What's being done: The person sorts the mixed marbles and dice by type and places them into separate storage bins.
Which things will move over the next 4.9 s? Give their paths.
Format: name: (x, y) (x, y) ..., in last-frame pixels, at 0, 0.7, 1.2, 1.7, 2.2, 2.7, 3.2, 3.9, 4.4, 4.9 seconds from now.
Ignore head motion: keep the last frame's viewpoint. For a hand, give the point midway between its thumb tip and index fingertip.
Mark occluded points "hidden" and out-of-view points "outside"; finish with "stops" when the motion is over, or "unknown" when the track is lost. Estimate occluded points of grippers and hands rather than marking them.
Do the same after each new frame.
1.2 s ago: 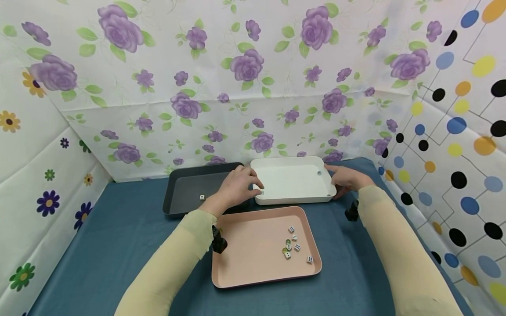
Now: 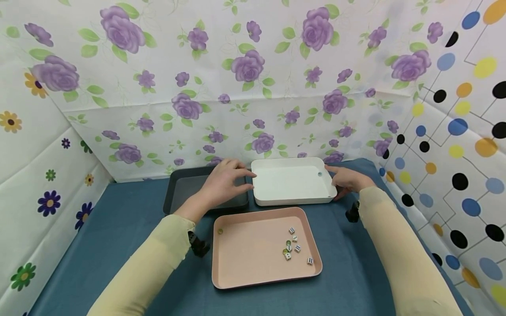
left hand: (252, 183) (255, 190) (257, 198) (263, 211) (272, 227) (283, 240) (286, 250) (285, 254) (283, 254) (284, 248)

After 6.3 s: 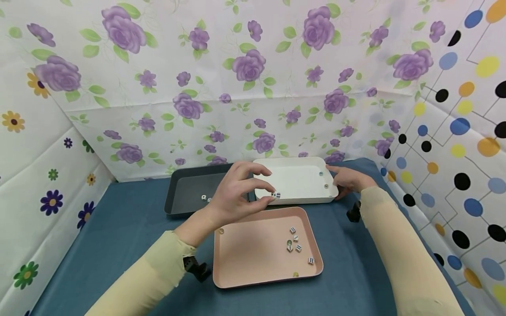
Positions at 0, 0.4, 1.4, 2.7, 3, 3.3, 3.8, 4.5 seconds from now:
white die: (277, 196) (267, 193) (234, 181) (204, 180) (198, 183) (195, 186) (195, 195) (197, 203)
left hand: (270, 194) (260, 192) (229, 181) (201, 182) (195, 184) (192, 188) (193, 197) (196, 184)

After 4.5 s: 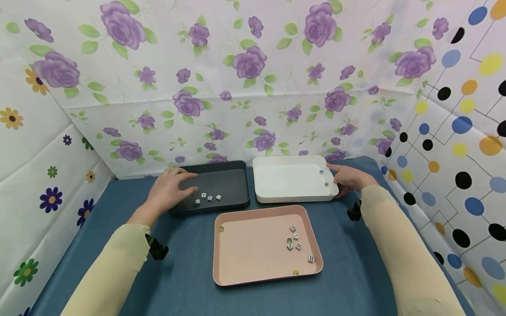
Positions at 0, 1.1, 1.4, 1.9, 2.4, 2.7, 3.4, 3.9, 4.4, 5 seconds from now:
left hand: (196, 182) (222, 182) (231, 186) (249, 204) (267, 220) (275, 223) (284, 231) (285, 239) (286, 244) (283, 245)

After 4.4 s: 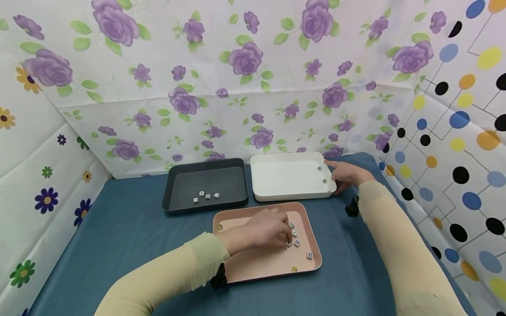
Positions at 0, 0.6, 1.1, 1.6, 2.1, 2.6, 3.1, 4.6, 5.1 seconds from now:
white die: (289, 245) (287, 246) (288, 246) (287, 238) (282, 221) (278, 209) (266, 195) (201, 173) (188, 167)
left hand: (284, 242) (281, 243) (283, 244) (283, 236) (277, 220) (272, 208) (260, 196) (197, 175) (185, 169)

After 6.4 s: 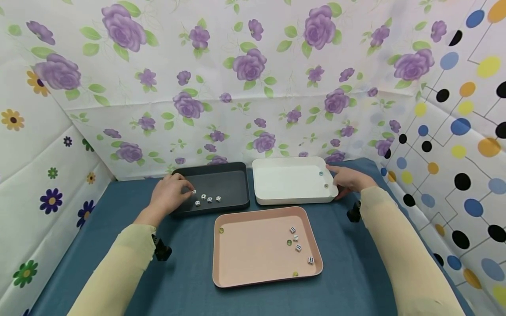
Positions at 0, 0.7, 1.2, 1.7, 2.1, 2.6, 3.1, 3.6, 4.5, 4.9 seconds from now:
left hand: (192, 193) (190, 191) (195, 182) (210, 179) (228, 182) (242, 190) (257, 202) (271, 218) (288, 242) (290, 253)

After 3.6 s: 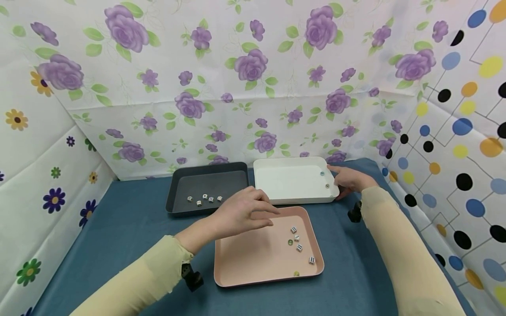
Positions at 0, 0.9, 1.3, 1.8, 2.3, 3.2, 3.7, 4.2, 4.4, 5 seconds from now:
yellow glass marble: (296, 274) (296, 274) (296, 274) (296, 274) (296, 273) (295, 273) (295, 259) (301, 232) (299, 222) (291, 193)
left hand: (272, 217) (289, 242) (291, 253) (291, 264) (292, 268) (291, 269) (290, 257) (295, 230) (294, 219) (286, 194)

